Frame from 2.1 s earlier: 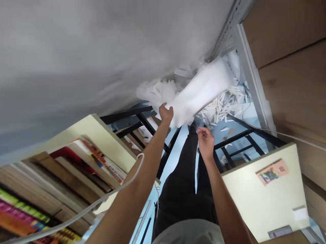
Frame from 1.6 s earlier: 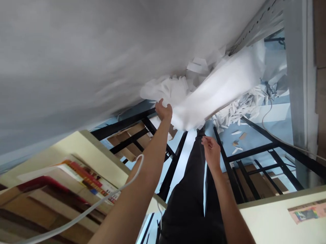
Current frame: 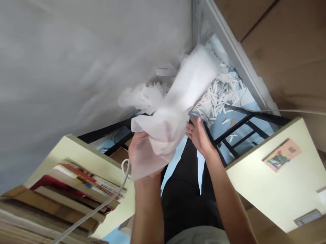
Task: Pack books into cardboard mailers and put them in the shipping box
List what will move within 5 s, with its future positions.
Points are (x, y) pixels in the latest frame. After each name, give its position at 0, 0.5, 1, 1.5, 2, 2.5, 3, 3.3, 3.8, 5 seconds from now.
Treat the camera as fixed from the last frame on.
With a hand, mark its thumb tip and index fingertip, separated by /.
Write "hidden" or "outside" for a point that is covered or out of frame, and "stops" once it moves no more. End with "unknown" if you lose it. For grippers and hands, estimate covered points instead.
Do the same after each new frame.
thin white foam wrapping sheet: (157, 141) (265, 177) (279, 176) (277, 176) (285, 188) (277, 179) (275, 178) (285, 181) (289, 188) (283, 183)
left hand: (150, 125)/(160, 120) (287, 186)/(280, 181) (295, 185)/(286, 187) (297, 186)/(284, 181) (286, 183)/(281, 173) (277, 181)/(276, 169) (275, 181)/(275, 169) (307, 197)/(295, 184) outside/(307, 205) (304, 199)/(293, 194)

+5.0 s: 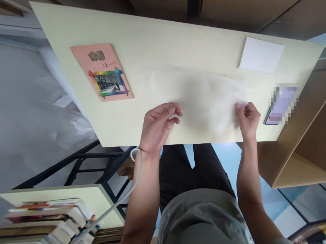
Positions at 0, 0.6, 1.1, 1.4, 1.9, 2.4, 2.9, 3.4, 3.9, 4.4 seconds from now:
thin white foam wrapping sheet: (201, 100) (203, 100) (202, 101) (198, 101) (199, 99) (194, 101) (205, 104) stops
small pink book: (103, 74) (103, 74) (103, 74) (103, 74) (103, 74) (103, 74) (103, 74) (91, 81) (175, 103) (178, 102)
left hand: (177, 106)/(177, 109) (180, 106)/(179, 110) (170, 99)/(164, 97) (169, 99)/(151, 77) (190, 108)/(176, 85) (189, 112)/(171, 88) (82, 97)/(95, 91) (67, 79)/(77, 80) (157, 103)/(160, 101) (153, 104)/(153, 100)
right hand: (237, 103)/(240, 112) (237, 103)/(240, 113) (238, 104)/(240, 112) (243, 97)/(241, 106) (258, 92)/(255, 95) (208, 103)/(219, 86) (131, 102)/(122, 74) (109, 99)/(96, 74) (186, 107)/(186, 95) (191, 107)/(187, 97)

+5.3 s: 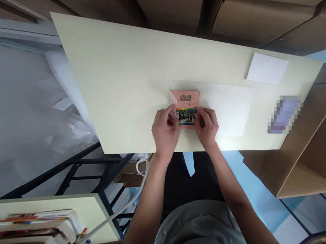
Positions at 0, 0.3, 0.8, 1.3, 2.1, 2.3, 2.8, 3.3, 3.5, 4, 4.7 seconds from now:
thin white foam wrapping sheet: (211, 110) (211, 110) (212, 110) (211, 111) (214, 109) (217, 109) (230, 109) (224, 109) (222, 108) (227, 108) (238, 110)
small pink book: (185, 108) (185, 109) (184, 108) (184, 109) (189, 107) (195, 107) (215, 110) (216, 110) (214, 108) (221, 108) (241, 110)
left hand: (176, 115)/(176, 106) (176, 111)/(171, 98) (179, 110)/(172, 95) (172, 110)/(166, 94) (181, 112)/(186, 99) (190, 111)/(198, 99) (231, 79)/(213, 92) (226, 93)/(222, 82) (215, 111)/(205, 99) (225, 118)/(215, 110) (242, 122)/(237, 110)
right hand: (198, 115)/(194, 108) (197, 115)/(194, 108) (195, 115)/(192, 107) (196, 115)/(192, 107) (180, 131)/(183, 123) (181, 133)/(185, 125) (216, 131)/(213, 126) (221, 127)/(222, 118) (222, 126)/(223, 115) (223, 125)/(222, 115) (248, 118)/(245, 113)

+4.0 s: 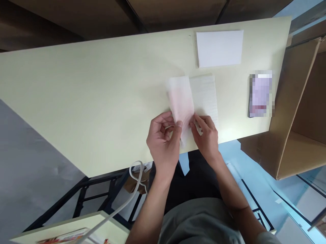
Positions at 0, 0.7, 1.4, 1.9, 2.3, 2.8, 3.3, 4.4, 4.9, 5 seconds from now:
thin white foam wrapping sheet: (191, 105) (206, 103) (112, 125) (35, 114) (47, 108) stops
small pink book: (181, 107) (207, 103) (113, 123) (36, 112) (48, 105) stops
left hand: (182, 119)/(171, 113) (206, 117)/(201, 105) (92, 133)/(104, 121) (11, 149)/(3, 134) unknown
right hand: (194, 123)/(190, 113) (220, 109)/(217, 104) (133, 128)/(145, 125) (55, 119)/(70, 114) outside/(2, 146) unknown

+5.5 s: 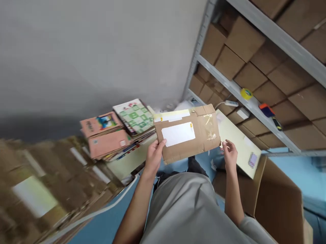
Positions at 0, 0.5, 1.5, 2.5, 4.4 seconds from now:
brown cardboard mailer with white label: (187, 133) (234, 129) (239, 136) (234, 142) (228, 142)
left hand: (168, 140)/(168, 139) (224, 126)/(219, 126) (234, 131)/(231, 130) (233, 134)/(228, 129) (230, 135)/(228, 130)
right hand: (223, 142)/(224, 141) (247, 138)/(244, 139) (247, 139)/(244, 139) (246, 144)/(242, 146) (243, 139)/(237, 141)

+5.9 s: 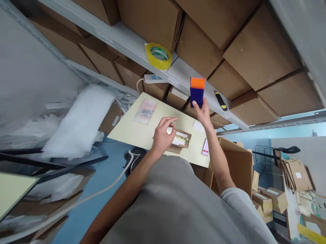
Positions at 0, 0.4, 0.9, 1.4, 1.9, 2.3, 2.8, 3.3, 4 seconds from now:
brown cardboard mailer with white label: (178, 139) (174, 138) (174, 138) (174, 138) (174, 138) (174, 138) (171, 139) (172, 140) (175, 141)
orange and blue tape dispenser: (197, 92) (183, 126) (179, 140) (178, 149) (181, 152) (183, 140) (181, 139) (182, 140) (197, 144)
left hand: (173, 126)/(179, 119) (176, 138)/(176, 135) (173, 134)/(172, 129) (177, 142)/(171, 143) (169, 140)/(166, 143) (158, 131)/(157, 133) (160, 132)/(160, 133) (163, 132)/(161, 133) (166, 135)/(166, 135)
right hand: (193, 99)/(194, 97) (179, 134)/(176, 127) (177, 150)/(176, 142) (179, 158)/(180, 155) (182, 154)/(187, 158) (181, 142)/(188, 145) (177, 140)/(184, 143) (179, 141)/(186, 144) (193, 146)/(201, 151)

